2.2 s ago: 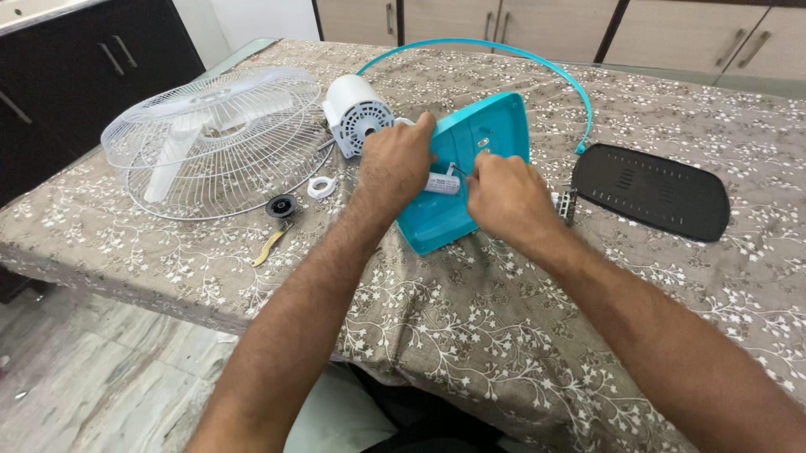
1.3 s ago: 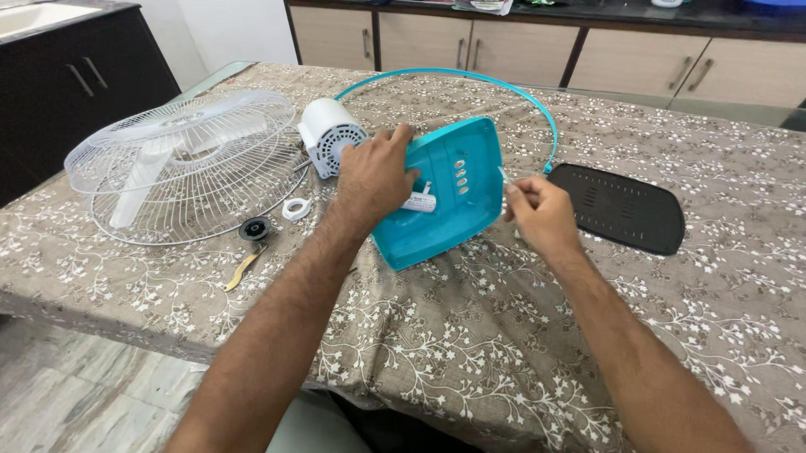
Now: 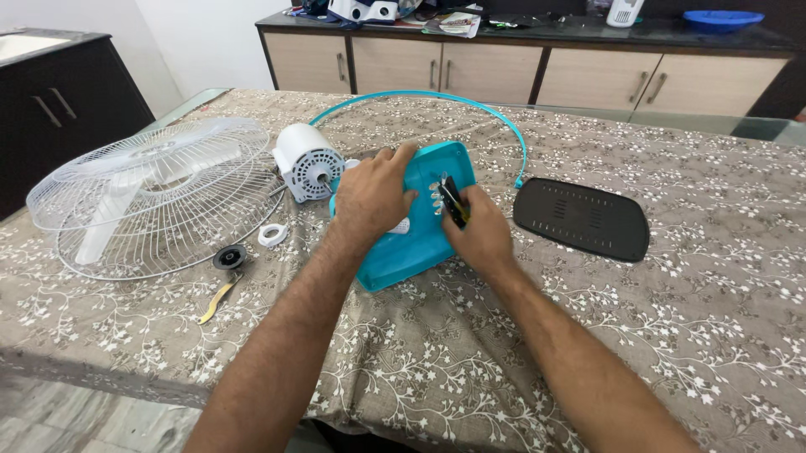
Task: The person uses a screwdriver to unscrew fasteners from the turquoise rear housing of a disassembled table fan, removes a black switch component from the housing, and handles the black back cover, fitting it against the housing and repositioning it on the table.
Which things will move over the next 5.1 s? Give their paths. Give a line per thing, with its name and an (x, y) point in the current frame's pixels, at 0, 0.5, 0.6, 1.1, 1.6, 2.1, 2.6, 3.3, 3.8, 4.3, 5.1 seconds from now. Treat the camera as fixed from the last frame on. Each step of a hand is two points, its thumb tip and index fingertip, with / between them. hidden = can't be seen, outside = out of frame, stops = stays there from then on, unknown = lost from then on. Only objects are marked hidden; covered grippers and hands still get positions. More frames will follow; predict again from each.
turquoise fan base housing: (405, 215) (404, 218) (403, 218) (401, 217) (392, 219) stops
black switch block: (450, 200) (437, 206) (438, 205) (436, 214) (433, 217) (431, 217) (433, 220) (431, 217) (433, 218) (436, 217) (439, 216)
yellow-handled screwdriver: (458, 211) (449, 218) (452, 217) (474, 214) (470, 223) (479, 201) (464, 192) (486, 201) (444, 225) stops
left hand: (413, 198)/(410, 146) (413, 197)/(410, 147) (414, 196)/(410, 151) (436, 201)/(426, 142) (436, 223)/(421, 199) (424, 215)/(420, 195) (427, 216)/(418, 197) (423, 213)/(416, 195) (422, 211)/(420, 192) (423, 207)/(424, 195) (424, 210)/(433, 190)
right hand: (444, 213)/(461, 199) (430, 221)/(449, 210) (431, 223)/(449, 214) (452, 210)/(464, 210) (445, 230)/(456, 218) (451, 196)/(468, 166) (446, 206)/(445, 155) (465, 198)/(481, 178) (429, 229)/(440, 221) (431, 230)/(446, 224) (441, 232)/(449, 225)

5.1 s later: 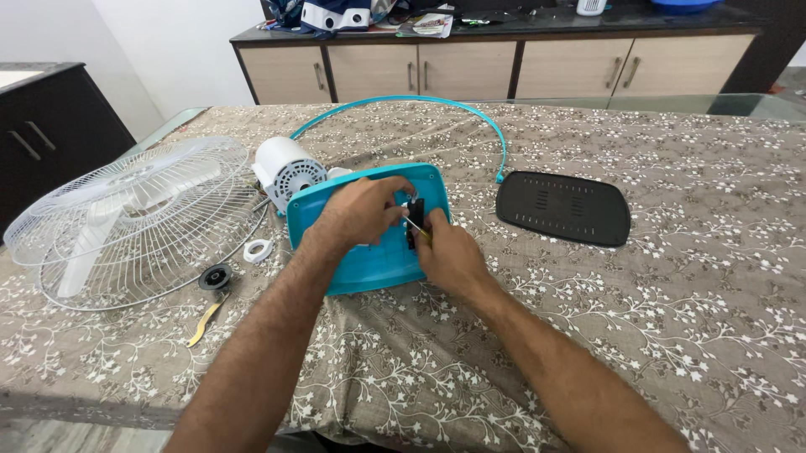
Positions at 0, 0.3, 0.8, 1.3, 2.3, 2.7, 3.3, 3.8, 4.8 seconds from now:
yellow-handled screwdriver: (422, 232) (421, 230) (419, 234) (431, 232) (465, 269) (456, 232) (452, 222) (477, 251) (474, 263)
right hand: (421, 236)/(429, 227) (418, 236)/(428, 227) (416, 238)/(425, 228) (420, 231)/(427, 224) (465, 283)/(449, 272) (438, 243)/(441, 235) (437, 240)/(443, 236) (470, 264)/(465, 260) (468, 284)/(463, 282)

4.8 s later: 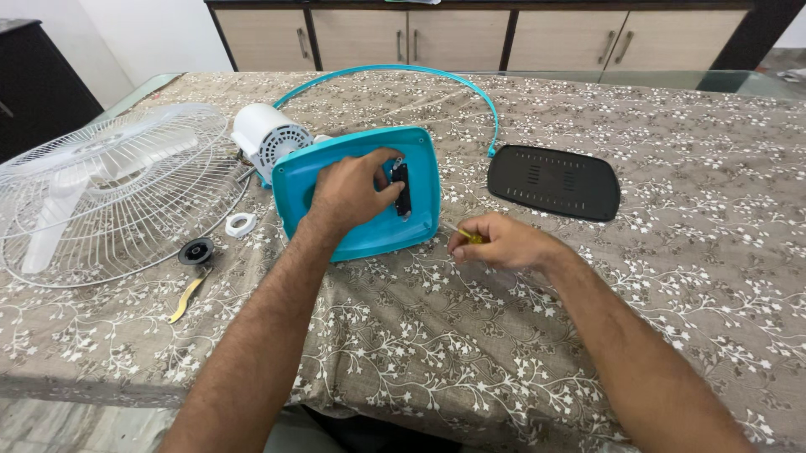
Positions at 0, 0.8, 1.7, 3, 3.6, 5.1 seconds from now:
yellow-handled screwdriver: (465, 234) (503, 209) (488, 211) (456, 235) (430, 265) (464, 221)
right hand: (458, 254)/(453, 253) (482, 221)/(482, 228) (475, 224)/(477, 223) (455, 249)/(442, 241) (429, 277)/(428, 273) (449, 238)/(448, 241)

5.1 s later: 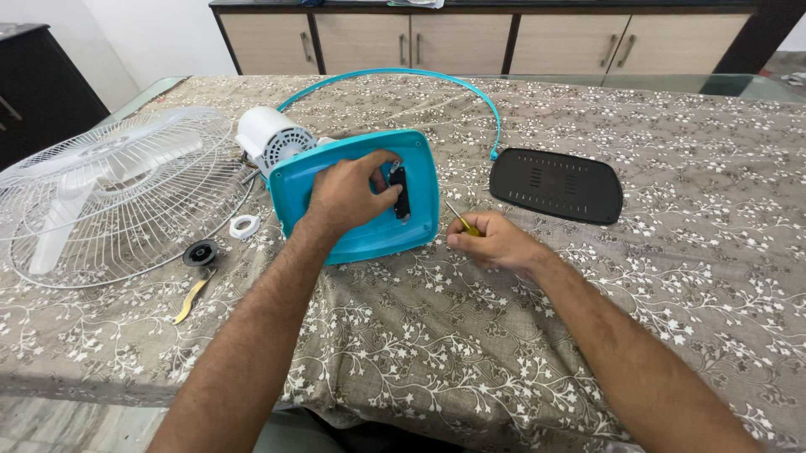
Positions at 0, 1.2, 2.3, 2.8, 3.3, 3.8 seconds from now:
yellow-handled screwdriver: (466, 224) (406, 159) (385, 262) (360, 255) (362, 254) (369, 255)
right hand: (451, 241)/(451, 243) (399, 166)/(412, 166) (385, 266)/(375, 250) (371, 262)/(364, 252) (377, 262)/(366, 250) (385, 260)/(373, 248)

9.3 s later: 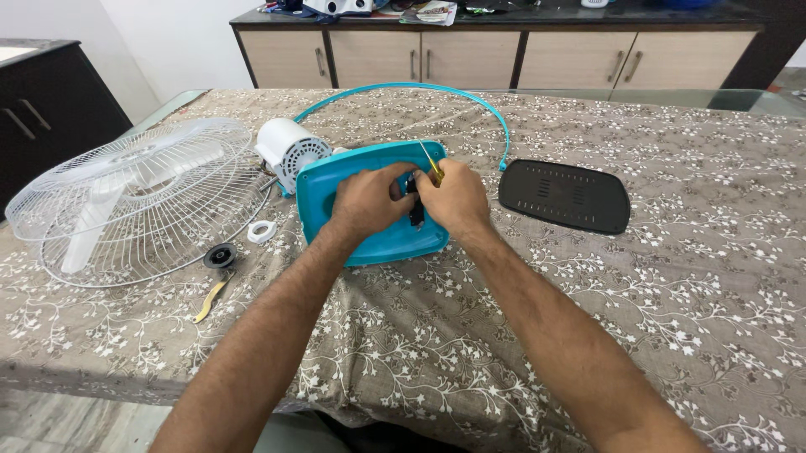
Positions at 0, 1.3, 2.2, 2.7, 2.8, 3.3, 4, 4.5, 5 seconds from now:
yellow-handled screwdriver: (435, 167) (434, 167) (436, 170) (445, 179) (446, 188) (447, 195) (440, 186) (431, 181) (427, 179)
right hand: (417, 176)/(434, 187) (418, 173)/(435, 184) (418, 175)/(434, 185) (443, 190)/(448, 171) (443, 195)/(446, 179) (443, 201)/(446, 186) (434, 192)/(449, 178) (430, 186)/(448, 181) (430, 187)/(454, 187)

